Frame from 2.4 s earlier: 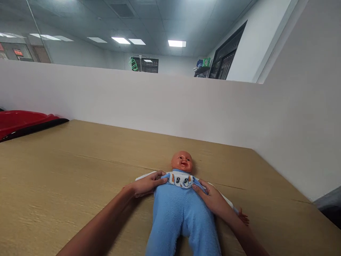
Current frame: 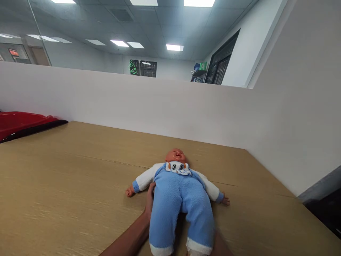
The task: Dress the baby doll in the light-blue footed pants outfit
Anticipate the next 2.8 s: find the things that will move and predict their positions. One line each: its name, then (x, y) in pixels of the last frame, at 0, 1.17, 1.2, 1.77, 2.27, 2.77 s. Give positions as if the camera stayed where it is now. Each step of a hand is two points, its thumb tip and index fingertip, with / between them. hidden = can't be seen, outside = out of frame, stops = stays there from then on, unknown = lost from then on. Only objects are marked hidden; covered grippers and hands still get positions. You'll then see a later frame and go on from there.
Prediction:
baby doll in white shirt: (178, 183) (172, 186) (172, 186) (166, 182) (163, 178) (165, 181)
light-blue footed pants outfit: (180, 195) (174, 198) (174, 198) (167, 198) (165, 192) (161, 195)
left hand: (164, 182)/(178, 187) (151, 173)/(159, 174) (152, 172)/(160, 173) (157, 182)/(161, 183) (152, 178)/(157, 177) (141, 173)/(144, 170)

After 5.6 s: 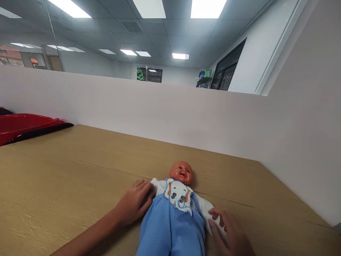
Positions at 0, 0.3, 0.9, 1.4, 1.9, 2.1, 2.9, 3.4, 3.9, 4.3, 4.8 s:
baby doll in white shirt: (176, 204) (174, 207) (175, 206) (174, 207) (174, 206) (174, 206) (173, 209) stops
light-blue footed pants outfit: (173, 224) (173, 224) (173, 224) (169, 228) (168, 226) (168, 227) (165, 231) stops
left hand: (153, 194)/(153, 197) (151, 212)/(151, 210) (151, 191)/(154, 191) (196, 208)/(195, 204) (191, 207)/(198, 210) (199, 203)/(201, 203) (197, 194)/(194, 197) (198, 200)/(194, 200) (197, 199)/(195, 200) (197, 195)/(198, 194) (195, 193)/(196, 193)

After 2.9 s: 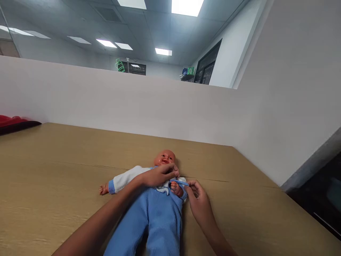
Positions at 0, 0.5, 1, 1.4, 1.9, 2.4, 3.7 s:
left hand: (181, 174)/(178, 178) (181, 180)/(178, 181) (181, 179)/(179, 181) (181, 176)/(182, 175) (179, 175)/(180, 175) (174, 174)/(177, 173) (144, 185)/(142, 187)
right hand: (185, 184)/(185, 188) (183, 182)/(183, 185) (186, 184)/(186, 186) (186, 180)/(187, 181) (181, 178)/(180, 181) (179, 181)/(177, 178) (177, 189)/(180, 195)

